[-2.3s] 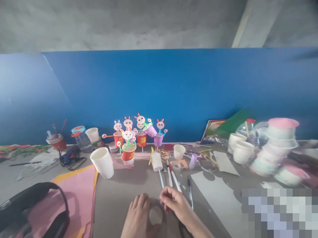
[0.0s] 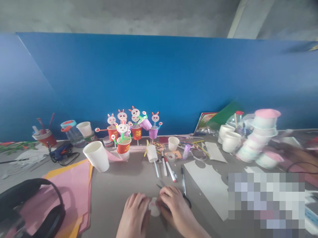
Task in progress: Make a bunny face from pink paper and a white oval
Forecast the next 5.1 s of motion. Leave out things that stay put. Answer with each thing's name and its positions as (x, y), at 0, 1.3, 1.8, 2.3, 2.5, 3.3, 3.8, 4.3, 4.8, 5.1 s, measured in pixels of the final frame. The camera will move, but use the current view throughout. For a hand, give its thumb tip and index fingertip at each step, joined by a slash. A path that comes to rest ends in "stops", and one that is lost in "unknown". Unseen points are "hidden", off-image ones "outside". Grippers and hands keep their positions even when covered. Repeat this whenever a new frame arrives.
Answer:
glue stick: (186, 153) (186, 153) (186, 153) (186, 153) (186, 153) (186, 153) (186, 153) (187, 151) (182, 167) (172, 183)
purple glue stick cap: (187, 148) (187, 148) (187, 148) (187, 148) (187, 148) (187, 148) (187, 148) (188, 146) (178, 159) (167, 174)
left hand: (147, 210)/(154, 203) (144, 226)/(153, 207) (142, 227)/(153, 207) (148, 206)/(154, 204) (150, 203)/(153, 207) (150, 204)/(151, 208) (148, 192)/(147, 196) (154, 195)/(152, 196) (144, 191)/(149, 193) (145, 189)/(150, 191)
right hand: (161, 202)/(159, 205) (159, 203)/(159, 205) (159, 203)/(159, 205) (162, 201)/(159, 203) (162, 202)/(160, 204) (161, 202)/(159, 202) (161, 199)/(158, 199) (185, 146)/(186, 149) (178, 162)/(173, 162) (168, 179)/(167, 182)

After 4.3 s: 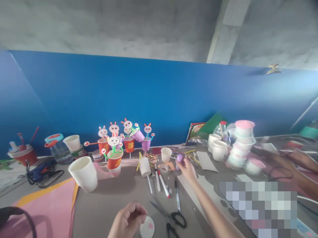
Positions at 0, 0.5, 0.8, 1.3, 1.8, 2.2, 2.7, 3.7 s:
glue stick: (179, 162) (174, 180) (165, 199) (156, 207) (155, 214) (165, 215) (169, 216) (165, 219)
purple glue stick cap: (180, 157) (170, 171) (159, 189) (150, 202) (148, 209) (123, 199) (132, 187) (131, 187)
left hand: (146, 215)/(144, 217) (136, 212)/(142, 214) (137, 209)/(142, 210) (151, 201)/(153, 204) (148, 201)/(142, 215) (128, 189)/(126, 211) (133, 189)/(133, 185) (134, 212)/(139, 213)
right hand: (178, 157)/(178, 160) (170, 174)/(165, 175) (161, 195)/(160, 198) (153, 214)/(151, 209) (158, 222)/(155, 209) (172, 223)/(167, 211) (167, 222)/(166, 218) (162, 225)/(162, 219)

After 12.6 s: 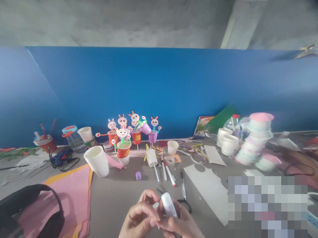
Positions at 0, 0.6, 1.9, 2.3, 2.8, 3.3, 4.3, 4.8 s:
glue stick: (169, 207) (170, 203) (167, 218) (166, 218) (166, 218) (166, 218) (161, 222) (170, 207)
small pink paper piece: (158, 224) (154, 209) (151, 207) (151, 207) hidden hidden hidden (152, 206)
left hand: (154, 222)/(157, 225) (149, 206)/(147, 214) (148, 206)/(150, 209) (147, 207)/(149, 210) (147, 207)/(150, 210) (147, 207)/(149, 211) (142, 209)/(149, 205) (143, 222)/(154, 210)
right hand: (159, 222)/(161, 218) (155, 205)/(163, 209) (172, 224)/(164, 219) (170, 222)/(163, 219) (170, 223)/(163, 219) (170, 224)/(162, 217) (168, 232)/(155, 216) (169, 210)/(164, 206)

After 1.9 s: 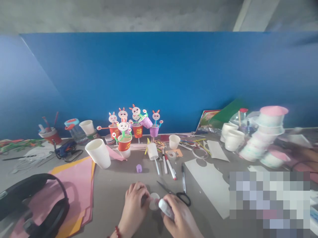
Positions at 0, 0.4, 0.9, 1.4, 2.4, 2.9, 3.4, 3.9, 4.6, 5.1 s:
glue stick: (166, 209) (166, 209) (166, 209) (165, 209) (161, 212) (170, 200) (160, 199) (160, 199) (171, 201) (167, 206)
left hand: (148, 197)/(150, 200) (147, 198)/(149, 201) (147, 198)/(149, 201) (147, 198)/(149, 202) (143, 200)/(149, 197) (143, 211)/(154, 201) (148, 205)/(153, 203) (152, 203)/(155, 202) (144, 206)/(156, 208) (152, 200)/(150, 211)
right hand: (171, 215)/(163, 210) (169, 213)/(162, 210) (169, 214)/(163, 210) (170, 215)/(161, 208) (167, 222)/(154, 207) (169, 202)/(163, 198) (165, 204)/(158, 200) (165, 205)/(159, 199) (161, 199)/(161, 203) (154, 206)/(164, 211)

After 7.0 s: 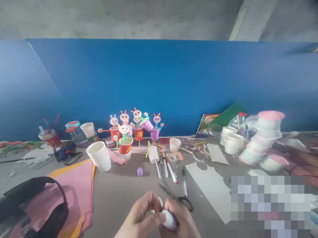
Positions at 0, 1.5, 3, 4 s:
glue stick: (169, 220) (171, 218) (170, 218) (177, 209)
small pink paper piece: (164, 217) (166, 216) (162, 216) (160, 210)
left hand: (164, 213)/(155, 215) (157, 210)/(158, 213) (161, 210)/(155, 220) (154, 207)/(153, 217)
right hand: (162, 223)/(169, 222) (159, 217)/(170, 220) (160, 216)/(169, 221) (159, 208)/(166, 217)

